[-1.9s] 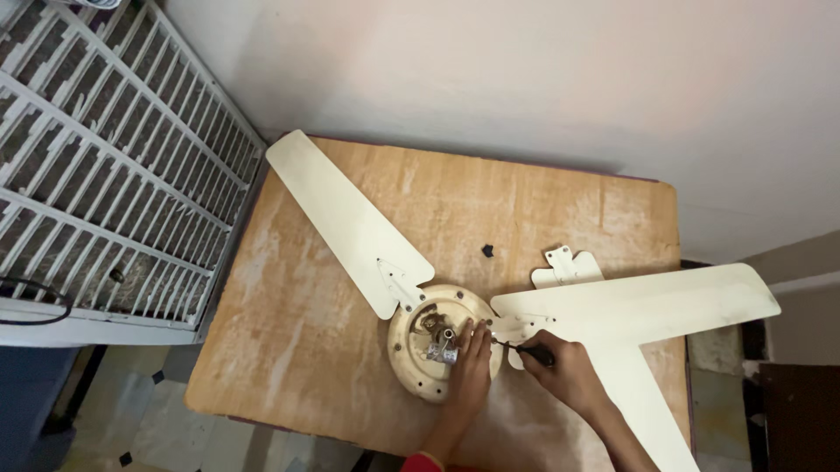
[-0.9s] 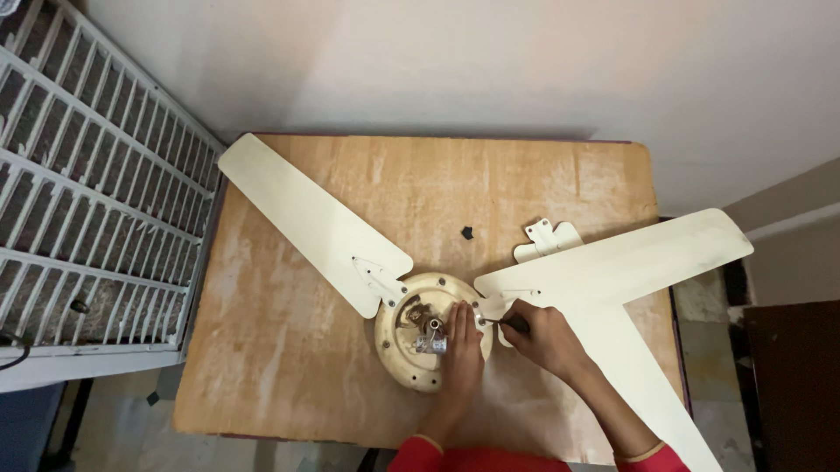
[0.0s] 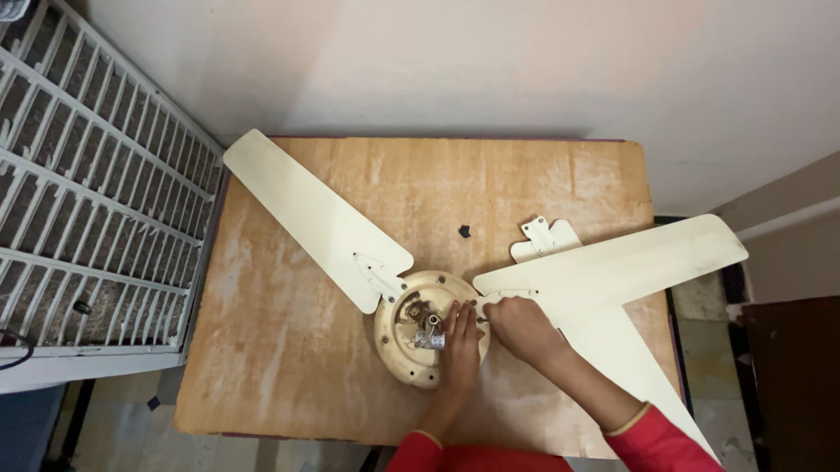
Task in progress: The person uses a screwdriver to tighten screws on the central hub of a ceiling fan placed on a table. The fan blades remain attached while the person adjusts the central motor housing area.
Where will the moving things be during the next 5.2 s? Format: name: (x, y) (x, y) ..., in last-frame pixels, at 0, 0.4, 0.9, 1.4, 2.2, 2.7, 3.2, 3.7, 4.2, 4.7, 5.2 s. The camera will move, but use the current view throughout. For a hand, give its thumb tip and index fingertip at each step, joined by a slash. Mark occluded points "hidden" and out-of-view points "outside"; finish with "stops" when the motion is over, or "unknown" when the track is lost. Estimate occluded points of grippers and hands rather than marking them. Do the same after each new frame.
black-handled screwdriver: (491, 317) (493, 320) (495, 323) hidden hidden hidden (481, 318) (484, 317) (487, 312) (493, 300) (467, 262)
left hand: (476, 334)/(472, 310) (474, 335)/(477, 308) (476, 336)/(478, 312) (475, 331)/(474, 310) (476, 328)/(474, 306) (477, 325)/(471, 300) (472, 328)/(469, 300) (472, 328)/(471, 304) (475, 334)/(476, 312) (419, 342)/(403, 317) (407, 295)/(400, 283)
right hand: (496, 323)/(498, 320) (487, 321)/(483, 317) (503, 319)/(509, 317) (500, 324)/(497, 320) (489, 314)/(493, 305) (486, 310)/(485, 306) (483, 316)/(486, 307) (490, 312)/(494, 302) (491, 313)/(497, 304) (496, 307)/(506, 299) (470, 270)/(475, 254)

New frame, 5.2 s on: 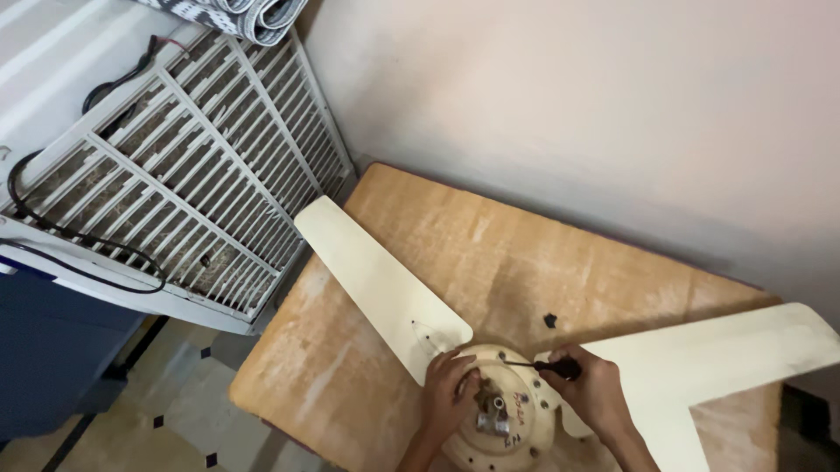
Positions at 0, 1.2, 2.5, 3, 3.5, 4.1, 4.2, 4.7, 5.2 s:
black-handled screwdriver: (546, 366) (524, 343) (524, 358) (523, 360) (520, 359) (574, 385) (613, 414) (618, 438) (590, 456)
cream ceiling fan motor with two blades: (496, 409) (501, 403) (514, 418) (514, 420) (510, 423) (511, 424) (509, 423) (509, 420) (507, 442)
left hand: (474, 376)/(471, 361) (479, 365)/(490, 363) (487, 372)/(490, 369) (483, 376)/(489, 371) (485, 379)/(492, 374) (495, 373)/(493, 367) (500, 376)/(494, 365) (489, 384)/(470, 371) (482, 401)/(467, 390)
right hand: (547, 375)/(556, 360) (521, 342)/(530, 333) (526, 356)/(534, 346) (527, 359)/(532, 347) (520, 357)/(529, 350) (574, 390)/(582, 379) (610, 417)/(622, 410) (594, 441)/(603, 432) (576, 450)/(588, 446)

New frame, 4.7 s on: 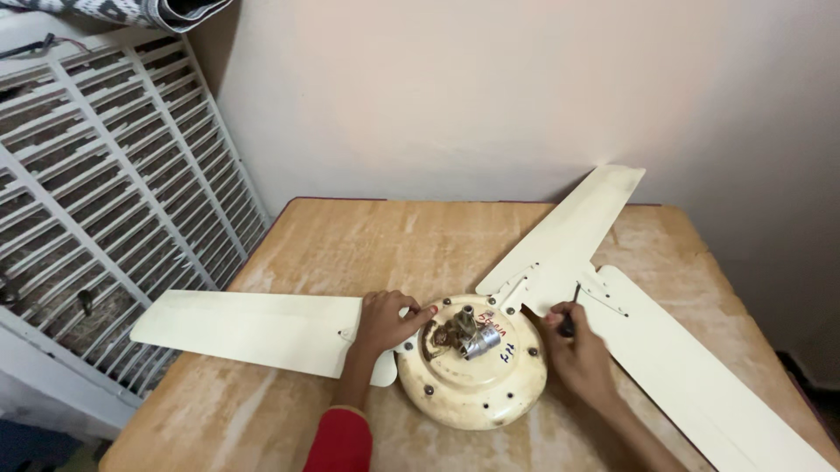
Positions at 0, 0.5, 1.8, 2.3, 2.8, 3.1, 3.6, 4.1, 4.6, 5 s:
black-handled screwdriver: (571, 312) (554, 343) (500, 363) (445, 349) (441, 339) (507, 313) (621, 334) (618, 337) (615, 356) (620, 392)
cream ceiling fan motor with two blades: (470, 361) (473, 380) (439, 446) (393, 444) (389, 432) (380, 433) stops
single cream fan blade: (702, 382) (702, 382) (702, 382) (702, 382) (702, 382) (702, 382) (702, 382) (697, 393) (687, 407) (680, 410)
left hand: (434, 314)/(414, 318) (432, 335)/(415, 335) (370, 440)/(348, 434) (327, 451)/(303, 436) (312, 444)/(301, 418) outside/(503, 469) outside/(548, 449) (590, 377)/(583, 360) (600, 324)/(605, 331) (578, 370)/(591, 367)
right hand: (551, 324)/(558, 316) (538, 343)/(549, 335) (486, 373)/(488, 368) (424, 360)/(435, 361) (418, 344)/(427, 344) (485, 322)/(498, 312) (598, 369)/(609, 352) (610, 370)/(613, 347) (604, 381)/(602, 369) (605, 407)/(609, 398)

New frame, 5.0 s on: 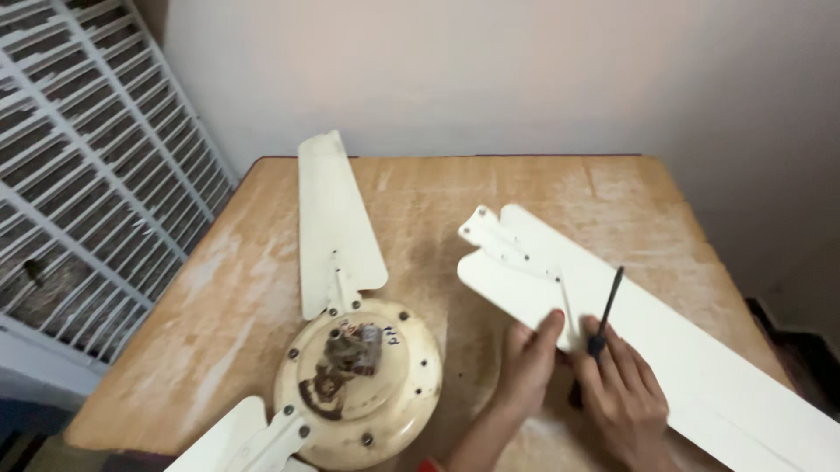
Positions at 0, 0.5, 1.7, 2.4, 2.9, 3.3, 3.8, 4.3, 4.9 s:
black-handled screwdriver: (598, 337) (599, 453) (558, 300) (506, 294) (455, 333) (451, 336) (452, 334) (438, 350) (443, 344)
single cream fan blade: (656, 354) (609, 434) (618, 427) (567, 421) (543, 404) (525, 401) (515, 398) (493, 416) (491, 426)
small metal screw: (538, 318) (538, 318) (538, 318) (479, 343) (432, 363) (429, 360) (427, 356) hidden hidden
left hand: (557, 317)/(570, 314) (547, 441)/(566, 432) outside/(534, 430) (493, 466)/(466, 393) (492, 436)/(489, 416) (490, 433)/(490, 416) (480, 428)/(479, 413) (406, 419)/(415, 392) (396, 411)/(401, 385)
right hand: (582, 352)/(587, 344) (594, 460)/(594, 438) (554, 321)/(551, 309) (484, 325)/(494, 309) (441, 371)/(447, 351) (449, 375)/(446, 356) (441, 368)/(450, 359) (447, 389)/(439, 376) (442, 384)/(441, 369)

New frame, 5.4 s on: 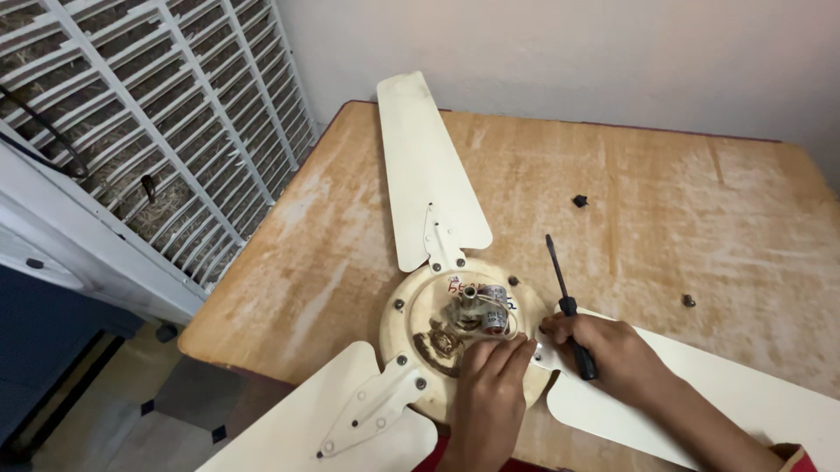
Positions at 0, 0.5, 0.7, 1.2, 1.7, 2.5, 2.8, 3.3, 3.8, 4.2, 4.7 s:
black-handled screwdriver: (570, 309) (569, 304) (562, 308) (564, 312) (562, 313) (567, 317) (569, 315) (572, 313) (590, 292) (627, 289) (602, 295)
single cream fan blade: (718, 400) (711, 393) (709, 391) (705, 391) (717, 403) (727, 414) (730, 414) (730, 412) (730, 414) stops
left hand: (515, 370)/(528, 340) (516, 368)/(528, 342) (516, 368)/(529, 342) (515, 364)/(528, 345) (527, 365)/(534, 332) (525, 349)/(530, 331) (537, 346)/(531, 328) (531, 351)/(534, 326) (533, 344)/(538, 326) stops
right hand: (559, 346)/(565, 333) (553, 343)/(560, 330) (554, 344)/(556, 330) (557, 351)/(563, 340) (558, 350)/(560, 339) (553, 346)/(559, 337) (554, 347)/(560, 335) (556, 345)/(564, 330) (571, 329)/(576, 310) (622, 292)/(608, 300) (592, 289)/(589, 314)

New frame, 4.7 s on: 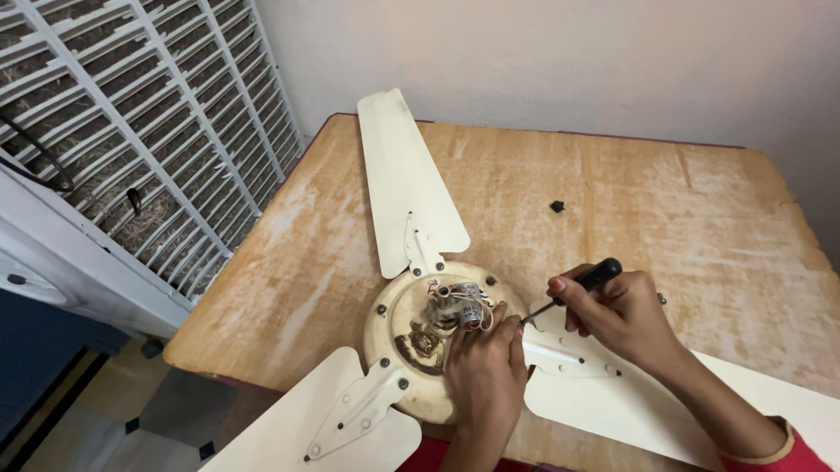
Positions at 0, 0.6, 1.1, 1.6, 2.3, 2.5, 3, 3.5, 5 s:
black-handled screwdriver: (572, 290) (556, 286) (554, 285) (549, 287) (547, 291) (554, 288) (556, 286) (551, 289) (552, 301)
single cream fan blade: (693, 401) (690, 404) (696, 409) (695, 413) (699, 403) (704, 407) (706, 405) (704, 406) (705, 416)
right hand: (562, 285)/(561, 309) (541, 289)/(542, 301) (530, 287)/(549, 298) (538, 296)/(546, 273) (564, 306)/(553, 277) (564, 303)/(559, 274) (544, 294)/(549, 260) (552, 298)/(552, 270) (563, 307)/(557, 282)

